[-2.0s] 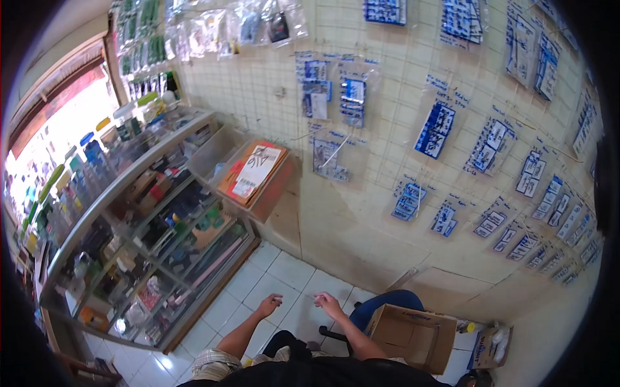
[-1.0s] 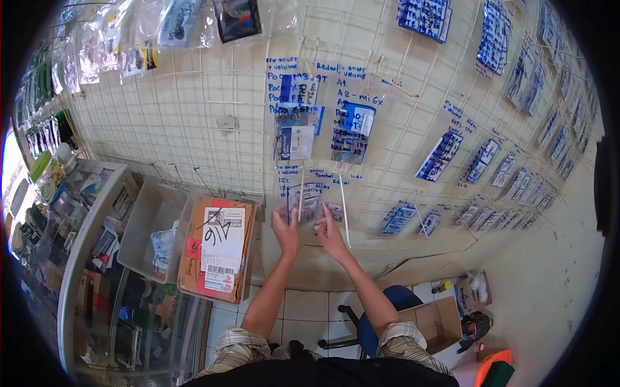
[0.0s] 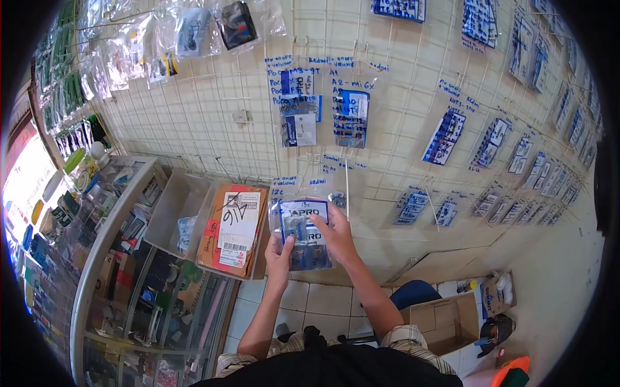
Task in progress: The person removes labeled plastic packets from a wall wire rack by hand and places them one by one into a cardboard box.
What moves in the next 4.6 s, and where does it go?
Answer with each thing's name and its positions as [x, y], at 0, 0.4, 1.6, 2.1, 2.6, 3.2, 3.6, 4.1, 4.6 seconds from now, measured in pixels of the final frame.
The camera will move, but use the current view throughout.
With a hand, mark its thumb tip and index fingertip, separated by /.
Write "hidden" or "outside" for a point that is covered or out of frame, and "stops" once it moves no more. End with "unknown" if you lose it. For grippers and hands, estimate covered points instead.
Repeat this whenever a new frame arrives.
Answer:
clear packet of APRO flex cables: [303, 228] [299, 246] [390, 351] [441, 349] [427, 326] [405, 330] [415, 330] [418, 339] [418, 339]
left hand: [291, 237]/[292, 230] [283, 255]/[284, 249] [370, 359]/[375, 333] [424, 360]/[436, 344] [426, 341]/[419, 325] [415, 333]/[394, 329] [436, 333]/[423, 328] [359, 300]/[350, 290] [326, 202]/[312, 185]
right hand: [313, 218]/[312, 201] [312, 209]/[312, 202] [387, 368]/[393, 363] [447, 361]/[460, 351] [437, 336]/[439, 323] [413, 343]/[412, 331] [423, 339]/[422, 331] [433, 292]/[430, 285] [362, 191]/[372, 175]

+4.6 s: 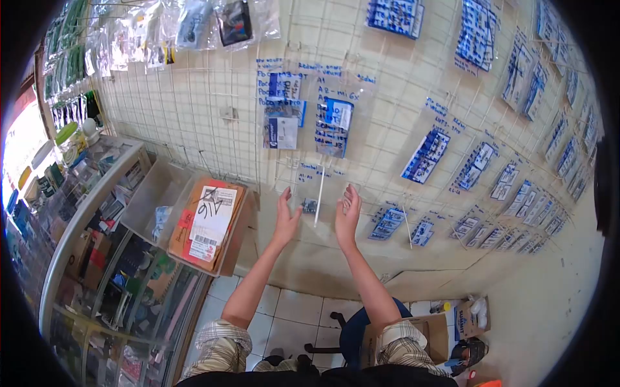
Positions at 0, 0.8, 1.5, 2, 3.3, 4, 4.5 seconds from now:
mostly empty clear packet labeled Redmi A1-A2: [316, 192] [304, 249] [319, 282] [429, 344] [379, 349] stops
clear packet with column of blue cards: [388, 222] [388, 222] [388, 222] [388, 222] [388, 222] [388, 222] [389, 238]
left hand: [301, 207]/[288, 189] [299, 233]/[295, 229] [309, 278]/[304, 276] [419, 355]/[419, 346] [386, 359]/[375, 345] [364, 267]/[352, 248] [379, 253]/[374, 236]
right hand: [338, 200]/[349, 186] [328, 227]/[333, 227] [347, 286]/[347, 280] [439, 348]/[437, 348] [390, 349]/[393, 341] [407, 262]/[412, 251] [399, 235]/[403, 229]

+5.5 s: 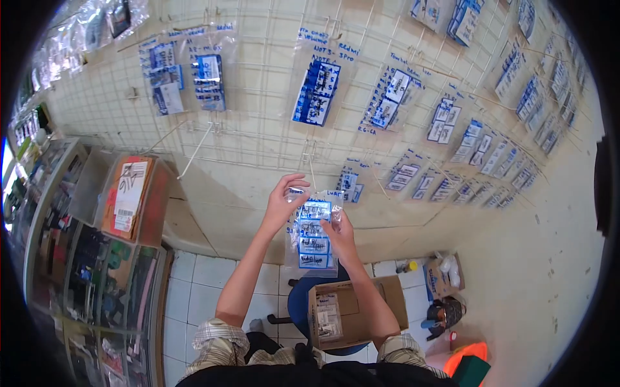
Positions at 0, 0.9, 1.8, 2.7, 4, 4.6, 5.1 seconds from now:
clear packet with column of blue cards: [314, 233] [304, 217] [318, 262] [333, 313] [327, 319] stops
clear Redmi packet with white and blue cards: [350, 184] [350, 184] [350, 184] [350, 184] [350, 184] [359, 194] [378, 213]
left hand: [308, 197]/[303, 176] [304, 192]/[294, 184] [318, 234]/[306, 226] [337, 329]/[326, 317] [346, 207]/[333, 187] [356, 184]/[349, 171] [373, 197]/[368, 193]
right hand: [322, 220]/[326, 210] [309, 201]/[317, 196] [326, 265]/[331, 250] [338, 320]/[340, 315] [363, 196]/[379, 183] [377, 183]/[376, 181] [391, 203]/[391, 201]

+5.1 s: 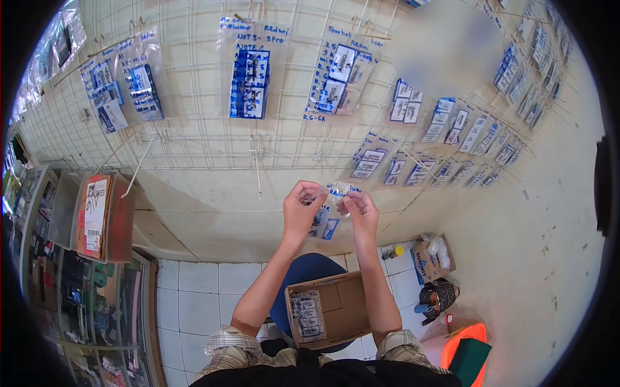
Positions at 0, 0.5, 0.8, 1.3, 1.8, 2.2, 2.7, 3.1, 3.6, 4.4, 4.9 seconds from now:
clear Redmi packet with white and blue cards: [329, 211] [336, 245] [341, 282] [314, 310] [316, 310] [330, 312] [330, 312] [330, 312] [330, 312] [330, 312] hidden
clear packet with three handwritten APRO cards: [369, 162] [369, 162] [369, 162] [369, 162] [369, 162] [369, 162] [369, 162] [382, 173] [411, 197] [433, 236] [336, 310]
left hand: [325, 193]/[319, 188] [325, 219]/[318, 216] [333, 294]/[316, 278] [316, 326]/[305, 316] [322, 323]/[304, 311] [355, 251]/[344, 232] [363, 186]/[350, 165] [375, 187]/[364, 173] [405, 216]/[393, 198] [430, 257]/[417, 241] [333, 331]/[329, 314]
right hand: [347, 198]/[347, 195] [344, 249]/[346, 239] [345, 283]/[345, 278] [325, 315]/[324, 312] [329, 313]/[327, 304] [381, 238]/[377, 231] [369, 178]/[380, 166] [390, 171]/[390, 167] [419, 191]/[418, 185] [446, 228]/[439, 213] [338, 310]/[338, 300]

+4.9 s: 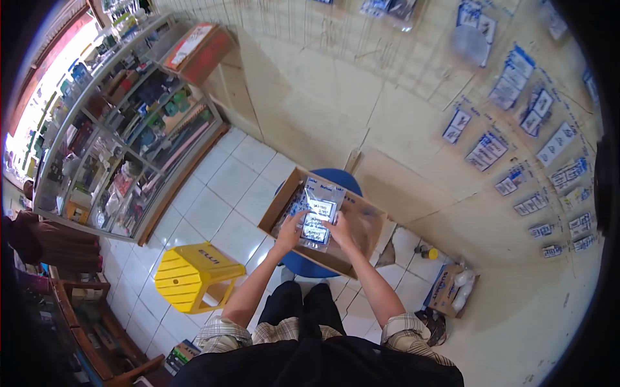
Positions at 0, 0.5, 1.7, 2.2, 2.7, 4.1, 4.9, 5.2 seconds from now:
clear packet with three handwritten APRO cards: [318, 217] [303, 216] [299, 214] [299, 214] [299, 214] [299, 214] hidden hidden
clear packet with narrow two-label card: [456, 126] [456, 126] [456, 126] [456, 126] [460, 140] [386, 187] [305, 218] [305, 214]
left hand: [298, 232]/[306, 210] [294, 236]/[292, 217] [423, 190]/[417, 161] [445, 143]/[438, 119] [462, 137]/[456, 131] [382, 185]/[375, 175] [293, 229]/[287, 215] [295, 228]/[291, 213]
right hand: [321, 222]/[330, 215] [303, 226]/[315, 222] [464, 193]/[463, 189] [468, 142]/[485, 138] [480, 134]/[480, 133] [402, 199]/[407, 190] [311, 230]/[316, 225] [314, 230]/[321, 224]

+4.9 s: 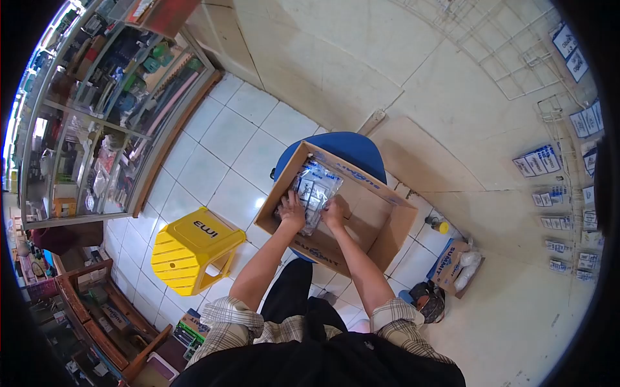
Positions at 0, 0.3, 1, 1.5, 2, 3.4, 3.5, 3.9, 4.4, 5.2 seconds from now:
clear Realme packet with three APRO labels: [537, 161] [537, 161] [537, 161] [533, 171] [540, 215] [531, 221] [533, 227] [517, 234] [344, 219] [312, 192]
left hand: [299, 211]/[292, 193] [302, 211]/[297, 191] [500, 199]/[511, 166] [529, 184]/[531, 162] [543, 227]/[544, 210] [529, 233]/[531, 216] [531, 241]/[533, 225] [517, 253]/[518, 237] [333, 234]/[321, 220] [312, 219]/[303, 192]
right hand: [320, 209]/[327, 204] [325, 211]/[333, 203] [537, 199]/[546, 195] [549, 181]/[551, 175] [559, 219]/[559, 216] [563, 208]/[568, 200] [565, 217]/[569, 212] [554, 244]/[571, 231] [356, 232]/[372, 207] [319, 215]/[321, 201]

